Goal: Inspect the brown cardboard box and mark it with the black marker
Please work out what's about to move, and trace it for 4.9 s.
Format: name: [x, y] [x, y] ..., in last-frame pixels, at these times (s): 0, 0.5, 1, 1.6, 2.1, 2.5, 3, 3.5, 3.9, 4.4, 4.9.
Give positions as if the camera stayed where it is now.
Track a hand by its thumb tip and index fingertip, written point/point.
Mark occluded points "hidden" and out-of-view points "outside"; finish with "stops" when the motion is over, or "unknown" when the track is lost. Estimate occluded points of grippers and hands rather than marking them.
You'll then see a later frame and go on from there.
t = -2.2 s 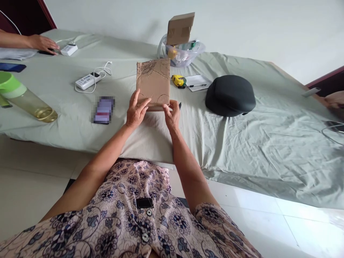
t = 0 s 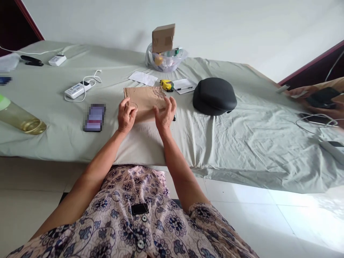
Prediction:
brown cardboard box with scribbles: [146, 102] [143, 102] [144, 99] [144, 98] [143, 98] [143, 98] [145, 98] [143, 95] [143, 100] stops
left hand: [136, 109]/[134, 110] [131, 108]/[123, 98] [127, 116]/[125, 115] [135, 111]/[125, 107] [125, 105]/[121, 105] [122, 111]/[122, 111] [133, 113]/[124, 110] [131, 108]/[121, 106] [122, 104]/[121, 103] [123, 109]/[123, 107] [124, 110]/[124, 111]
right hand: [155, 105]/[162, 97] [166, 104]/[162, 102] unknown

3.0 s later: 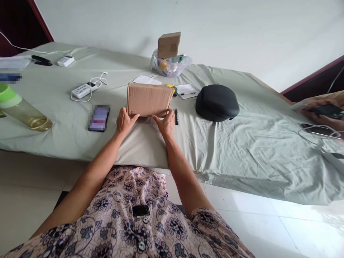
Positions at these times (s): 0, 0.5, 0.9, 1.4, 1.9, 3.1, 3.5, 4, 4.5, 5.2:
left hand: [136, 115]/[129, 112] [135, 110]/[126, 108] [127, 106]/[125, 104] [127, 110]/[128, 109] [129, 111]/[128, 112] [135, 110]/[125, 102] [141, 115]/[126, 102] [137, 111]/[125, 102] [131, 109]/[126, 102] [141, 115]/[129, 104]
right hand: [152, 115]/[165, 110] [157, 111]/[166, 105] [170, 109]/[168, 107] [162, 111]/[168, 107] [156, 121]/[160, 116] [158, 111]/[165, 106] [148, 114]/[169, 104] [164, 109]/[166, 106] [166, 108]/[167, 109] [155, 113]/[172, 103]

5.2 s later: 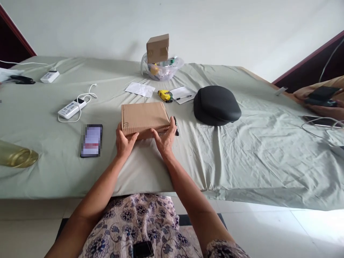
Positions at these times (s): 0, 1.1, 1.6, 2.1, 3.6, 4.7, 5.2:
left hand: [137, 132]/[122, 122] [138, 138]/[123, 131] [138, 138]/[124, 128] [135, 136]/[123, 128] [137, 131]/[124, 124] [138, 133]/[126, 125] [138, 132]/[128, 124]
right hand: [152, 129]/[169, 116] [152, 137]/[172, 126] [156, 136]/[172, 123] [151, 135]/[171, 120] [156, 130]/[168, 117] stops

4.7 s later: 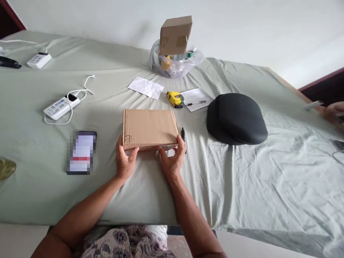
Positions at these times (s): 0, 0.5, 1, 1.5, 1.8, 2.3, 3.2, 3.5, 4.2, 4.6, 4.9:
brown cardboard box with scribbles: [150, 130] [150, 129] [150, 130] [151, 129] [149, 129] [146, 130] [148, 136] [145, 137] [139, 132] [145, 133] [144, 130]
left hand: [136, 147]/[123, 135] [137, 146]/[125, 134] [137, 147]/[125, 134] [137, 145]/[123, 133] [140, 145]/[122, 132] [135, 145]/[118, 132] [137, 148]/[120, 137] [131, 144]/[117, 135] [128, 143]/[122, 128] [143, 157]/[138, 138] [145, 155]/[138, 139]
right hand: [159, 147]/[178, 136] [160, 146]/[177, 133] [159, 147]/[178, 134] [151, 146]/[173, 133] [145, 143]/[171, 131] [162, 144]/[168, 134] [146, 150]/[163, 141] [162, 145]/[169, 139] [137, 165]/[134, 158] [163, 153]/[166, 145] [151, 150]/[174, 132]

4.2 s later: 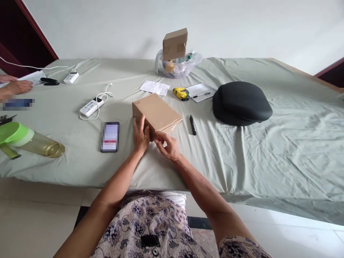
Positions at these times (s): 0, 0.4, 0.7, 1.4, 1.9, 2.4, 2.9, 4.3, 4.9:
brown cardboard box with scribbles: [156, 115] [160, 115] [159, 114] [163, 116] [158, 115] [159, 114] [161, 117] [153, 119] [158, 118]
left hand: [147, 126]/[141, 116] [160, 135]/[155, 122] [161, 135]/[155, 123] [155, 133]/[154, 122] [146, 127]/[138, 116] [161, 137]/[143, 117] [162, 140]/[146, 118] [142, 125]/[136, 115] [164, 139]/[151, 121]
right hand: [157, 140]/[154, 135] [177, 128]/[179, 122] [166, 130]/[184, 113] [184, 123]/[181, 122] [165, 133]/[162, 130] [162, 135]/[157, 133] [160, 137]/[155, 135] [168, 134]/[169, 129] [176, 125]/[175, 123]

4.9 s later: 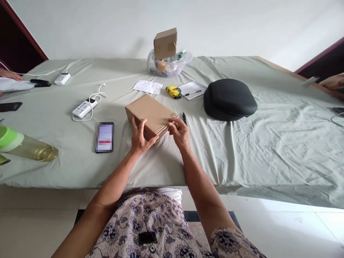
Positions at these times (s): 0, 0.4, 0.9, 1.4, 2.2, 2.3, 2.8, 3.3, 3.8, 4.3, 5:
brown cardboard box with scribbles: [151, 116] [154, 117] [153, 115] [155, 118] [157, 118] [158, 118] [168, 117] [155, 116] [154, 110] [153, 107] [153, 107]
left hand: [158, 137]/[145, 120] [156, 137]/[148, 121] [149, 131]/[144, 122] [139, 125]/[135, 116] [159, 138]/[145, 123] [159, 138]/[146, 124] [162, 145]/[149, 130] [148, 130]/[141, 124] [142, 126]/[139, 117] [143, 126]/[137, 117] [143, 126]/[136, 115]
right hand: [169, 123]/[168, 121] [181, 117]/[178, 122] [175, 122]/[175, 126] [161, 132]/[162, 128] [175, 117]/[178, 111] [178, 114]/[181, 110] [197, 111]/[189, 109] [172, 119]/[171, 109] [168, 124]/[167, 110] [168, 122]/[165, 111] [164, 123]/[163, 112]

